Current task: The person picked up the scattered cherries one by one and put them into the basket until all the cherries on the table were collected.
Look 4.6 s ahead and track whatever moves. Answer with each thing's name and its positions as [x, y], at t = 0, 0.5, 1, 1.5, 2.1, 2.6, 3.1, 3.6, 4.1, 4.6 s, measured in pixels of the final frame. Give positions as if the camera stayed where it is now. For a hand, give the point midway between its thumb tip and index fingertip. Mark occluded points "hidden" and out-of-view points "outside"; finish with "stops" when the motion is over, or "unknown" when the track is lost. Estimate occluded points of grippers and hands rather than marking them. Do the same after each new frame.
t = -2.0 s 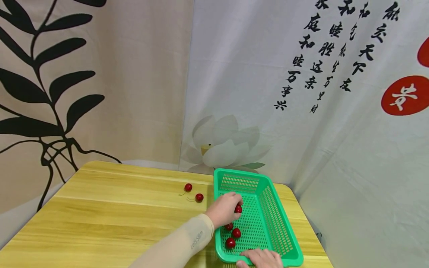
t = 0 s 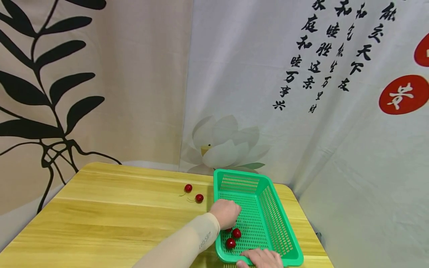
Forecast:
left hand: [231, 219] [230, 218] [231, 217] [232, 217] [238, 211] [233, 198] [211, 183] [202, 185] [202, 197] [203, 201]

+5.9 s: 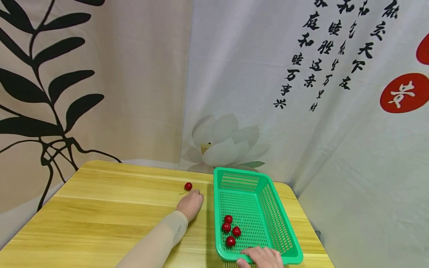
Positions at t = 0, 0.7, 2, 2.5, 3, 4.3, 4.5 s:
red cherry: hidden [199, 200] [204, 193] [210, 188] [220, 189] [241, 200] [242, 203]
left hand: [196, 202] [197, 202] [206, 193] [211, 188] [221, 188] [243, 200] [244, 203]

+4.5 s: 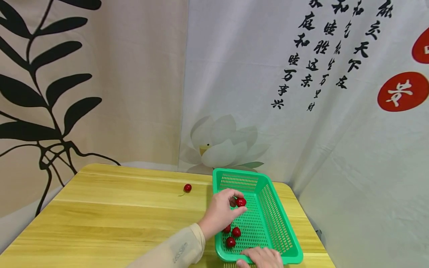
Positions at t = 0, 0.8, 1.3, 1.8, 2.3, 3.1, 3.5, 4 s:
red cherry: [241, 203] [243, 211] [243, 215] [244, 215] [245, 218] hidden hidden hidden
left hand: [243, 203] [244, 214] [244, 218] [245, 218] [245, 221] [243, 220] [239, 224] [237, 224]

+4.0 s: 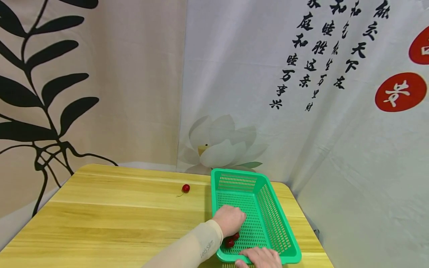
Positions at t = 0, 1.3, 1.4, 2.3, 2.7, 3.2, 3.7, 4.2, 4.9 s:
left hand: [236, 224] [234, 224] [234, 224] [234, 224] [234, 224] [238, 221] [244, 219] [247, 212] [214, 205]

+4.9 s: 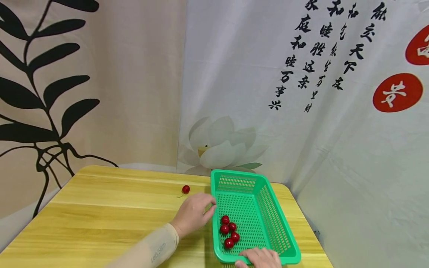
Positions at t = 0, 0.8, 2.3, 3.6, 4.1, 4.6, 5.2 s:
left hand: [213, 206] [171, 206] [189, 194] [182, 197] [182, 197] [188, 193] [191, 189]

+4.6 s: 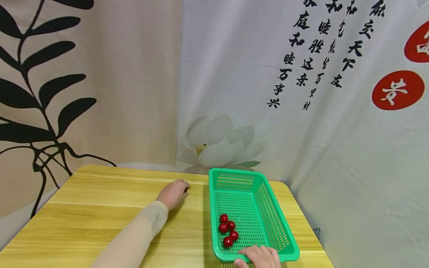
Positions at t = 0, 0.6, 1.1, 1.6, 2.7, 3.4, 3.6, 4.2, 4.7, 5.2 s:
red cherry: [186, 190] [185, 186] [184, 184] [187, 183] [213, 193] [232, 202] [235, 204] [241, 206] stops
left hand: [186, 192] [189, 188] [186, 184] [189, 182] [216, 194] [234, 204] [237, 205] [243, 208] stops

